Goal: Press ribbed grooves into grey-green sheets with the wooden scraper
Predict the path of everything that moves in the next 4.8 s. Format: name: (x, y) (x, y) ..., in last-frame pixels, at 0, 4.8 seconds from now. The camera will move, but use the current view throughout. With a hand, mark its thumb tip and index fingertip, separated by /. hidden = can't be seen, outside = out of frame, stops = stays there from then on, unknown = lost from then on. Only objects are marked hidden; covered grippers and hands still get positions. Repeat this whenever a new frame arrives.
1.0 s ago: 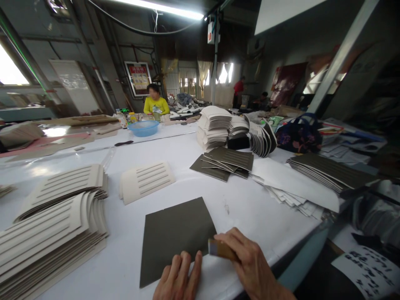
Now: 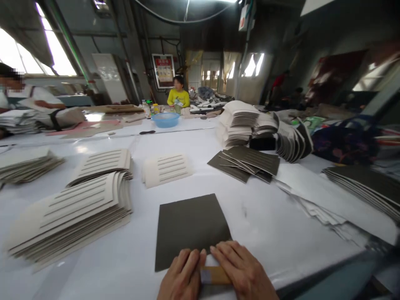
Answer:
grey-green sheet: (191, 229) (185, 236)
wooden scraper: (216, 275) (155, 204)
left hand: (190, 268)/(202, 254) (168, 271)/(175, 263)
right hand: (225, 267)/(212, 249) (162, 212)/(159, 213)

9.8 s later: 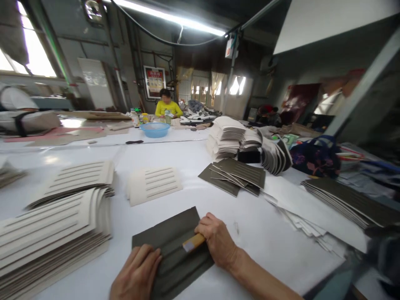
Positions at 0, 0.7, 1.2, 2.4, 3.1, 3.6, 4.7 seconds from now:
grey-green sheet: (174, 253) (170, 260) (173, 258) (163, 262) (163, 261) (160, 263) (171, 261)
wooden scraper: (195, 242) (176, 240) (211, 200) (203, 250) (200, 236) (188, 225) (186, 285)
left hand: (160, 262)/(166, 258) (171, 239)/(177, 246) (145, 254)/(155, 253) (179, 261)/(183, 236) (180, 263)/(183, 237) (180, 264)/(183, 238) (181, 218)/(178, 221)
right hand: (194, 232)/(194, 241) (177, 227)/(170, 240) (205, 205)/(203, 200) (210, 254)/(204, 232) (204, 237)/(201, 217) (197, 225)/(192, 211) (182, 299)/(188, 254)

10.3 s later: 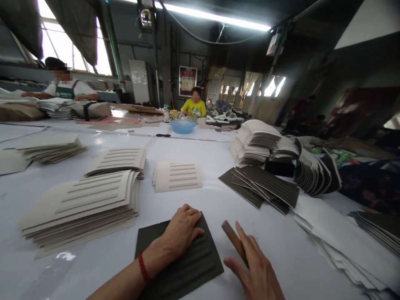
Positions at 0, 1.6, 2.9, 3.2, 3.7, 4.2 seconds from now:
grey-green sheet: (179, 257) (182, 267) (190, 262) (189, 260) (195, 257) (195, 257)
wooden scraper: (236, 242) (259, 282) (207, 231) (233, 260) (220, 225) (223, 247)
left hand: (205, 231)/(204, 223) (212, 285)/(226, 254) (193, 259)/(202, 234) (192, 257)/(202, 235) (197, 258)/(214, 244) (200, 256)/(214, 242)
right hand: (229, 251)/(230, 227) (266, 291)/(254, 258) (210, 233)/(201, 218) (240, 266)/(226, 244) (223, 230)/(216, 212) (229, 250)/(217, 232)

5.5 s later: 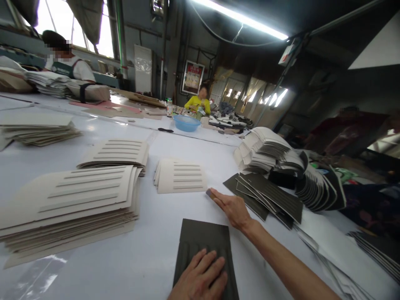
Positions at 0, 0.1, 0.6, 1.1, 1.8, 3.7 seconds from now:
grey-green sheet: (204, 265) (203, 266) (202, 273) (203, 276) (186, 254) (191, 277)
wooden scraper: (215, 198) (224, 219) (239, 291) (244, 290) (253, 287) outside
left hand: (219, 282)/(225, 276) (219, 281)/(225, 273) (206, 282)/(225, 272) (206, 283)/(227, 273) (207, 265)/(202, 231) (210, 267)/(206, 244)
right hand: (210, 213)/(209, 202) (225, 222)/(218, 211) (244, 289)/(230, 263) unknown

